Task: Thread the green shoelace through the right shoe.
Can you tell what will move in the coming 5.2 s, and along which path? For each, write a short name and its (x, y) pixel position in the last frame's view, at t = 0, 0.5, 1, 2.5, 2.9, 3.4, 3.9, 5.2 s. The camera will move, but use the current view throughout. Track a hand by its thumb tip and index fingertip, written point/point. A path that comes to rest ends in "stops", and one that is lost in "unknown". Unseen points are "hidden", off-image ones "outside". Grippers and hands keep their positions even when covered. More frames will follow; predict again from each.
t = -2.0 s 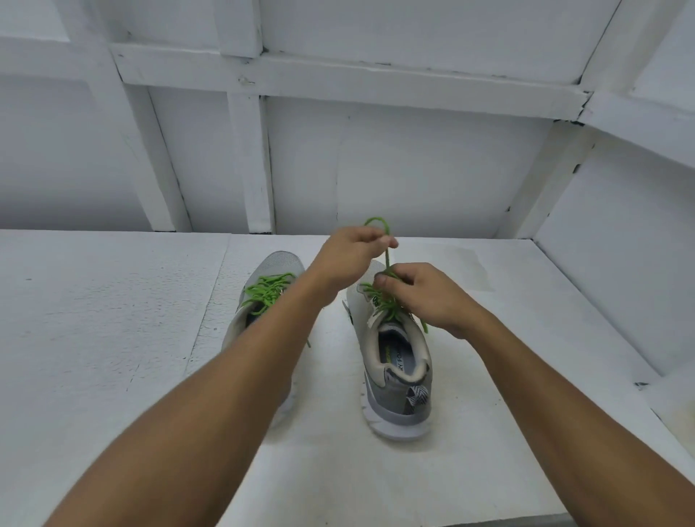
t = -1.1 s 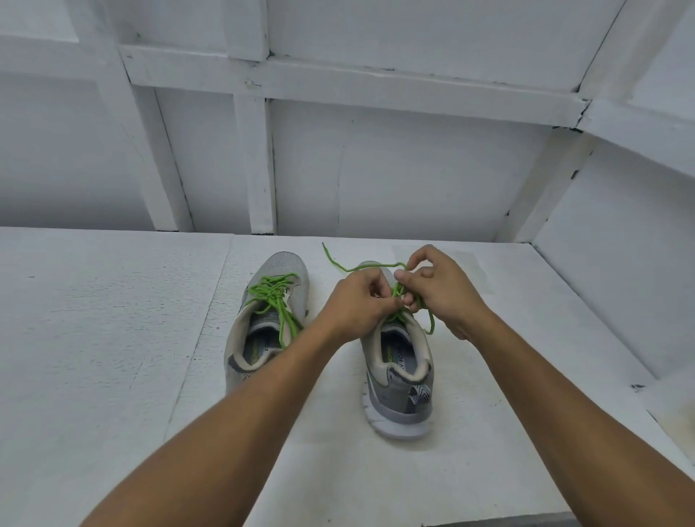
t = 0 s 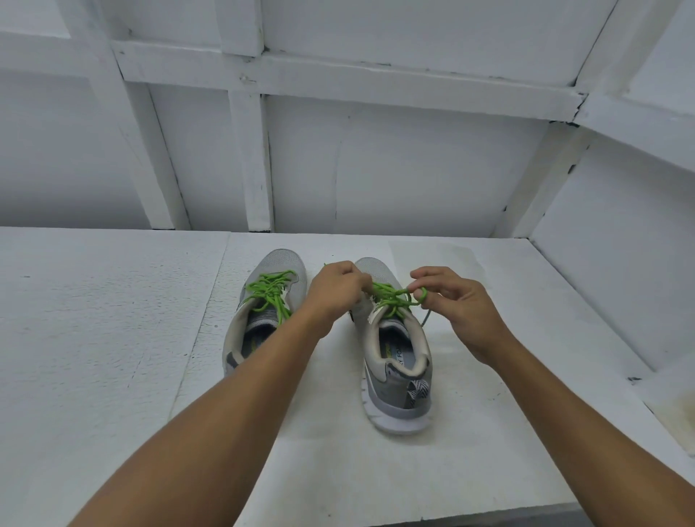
left hand: (369, 287)/(366, 289) (360, 290)/(363, 288) (346, 274)/(349, 273) (349, 290)/(349, 289) (339, 282)/(344, 287) (349, 272)/(350, 269) (376, 244)/(389, 245) (366, 286)/(378, 274)
right hand: (413, 294)/(406, 288) (410, 315)/(422, 329) (417, 338)/(434, 357) (433, 333)/(425, 333) (435, 332)/(428, 335) (443, 324)/(440, 327) (444, 307)/(441, 296) (407, 290)/(399, 280)

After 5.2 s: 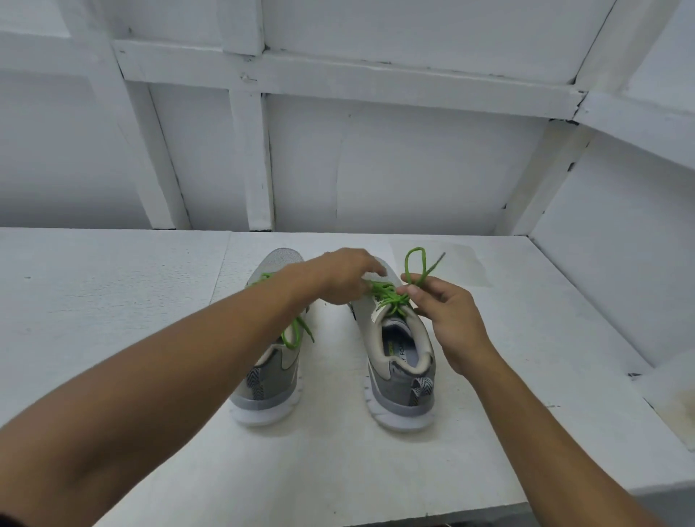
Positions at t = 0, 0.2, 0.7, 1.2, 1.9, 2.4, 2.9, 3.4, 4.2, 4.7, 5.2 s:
left hand: (369, 284)/(380, 272) (371, 291)/(377, 289) (359, 288)/(363, 288) (376, 254)/(383, 258) (404, 252)/(400, 259) (405, 225)/(407, 226) (376, 282)/(395, 266) (403, 285)/(396, 280) (398, 283)/(395, 275) (399, 289)/(392, 287) (399, 287)/(392, 286)
right hand: (409, 288)/(401, 278) (412, 282)/(403, 273) (413, 275)/(412, 275) (425, 271)/(415, 271) (402, 280)/(402, 267) (398, 273)/(395, 271) (402, 269)/(403, 284) (410, 263)/(430, 263) (406, 291)/(400, 285) (413, 292)/(406, 288) (412, 293)/(413, 286)

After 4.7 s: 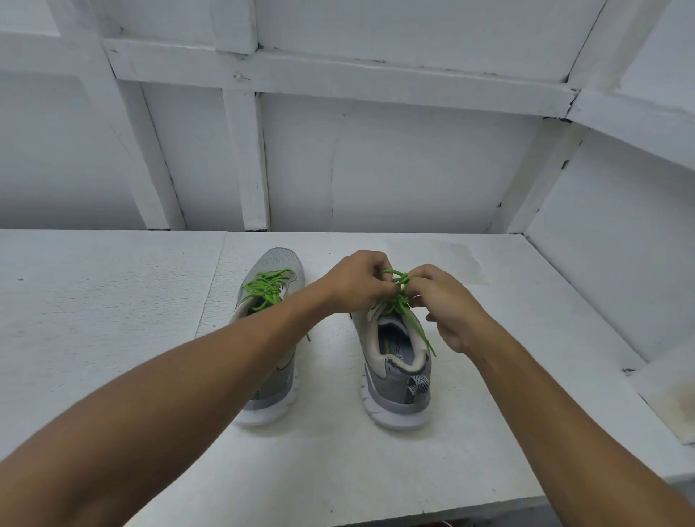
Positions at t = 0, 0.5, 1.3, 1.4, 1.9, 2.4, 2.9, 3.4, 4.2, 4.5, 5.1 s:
green shoelace: (399, 296) (401, 293) (396, 294) (394, 295) (393, 297) (391, 297) (392, 298) (390, 299) (383, 291) (382, 293) (332, 284)
gray sneaker: (392, 342) (392, 342) (392, 342) (392, 342) (392, 342) (392, 342) (392, 342) (392, 342) (392, 342) (381, 332) (332, 320)
gray sneaker: (266, 331) (266, 331) (266, 331) (266, 331) (266, 331) (266, 331) (266, 331) (266, 331) (266, 331) (266, 326) (249, 332)
left hand: (395, 287)/(388, 285) (394, 285)/(387, 284) (383, 278)/(376, 287) (383, 280)/(377, 288) (371, 289)/(371, 286) (366, 298)/(372, 290) (360, 272)/(363, 278) (356, 271)/(360, 278) (325, 297)/(309, 305) (301, 361)/(269, 347) (291, 359)/(269, 356)
right hand: (408, 290)/(401, 286) (408, 291)/(408, 284) (426, 298)/(427, 304) (412, 306)/(429, 317) (428, 313)/(426, 315) (415, 334)/(414, 327) (438, 333)/(438, 337) (435, 334)/(436, 340) (371, 377)/(375, 341) (361, 375)/(376, 343) (313, 384)/(325, 352)

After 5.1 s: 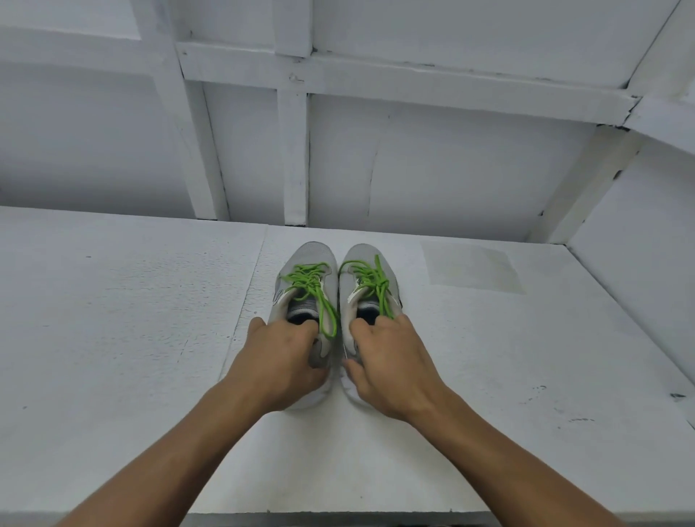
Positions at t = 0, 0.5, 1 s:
green shoelace: (372, 280) (374, 276) (229, 315)
gray sneaker: (370, 315) (371, 314) (233, 368)
gray sneaker: (305, 316) (308, 314) (151, 385)
left hand: (329, 349)/(309, 344) (337, 353)/(322, 347) (205, 449)/(176, 463)
right hand: (349, 375)/(361, 345) (346, 363)/(356, 349) (222, 435)/(227, 417)

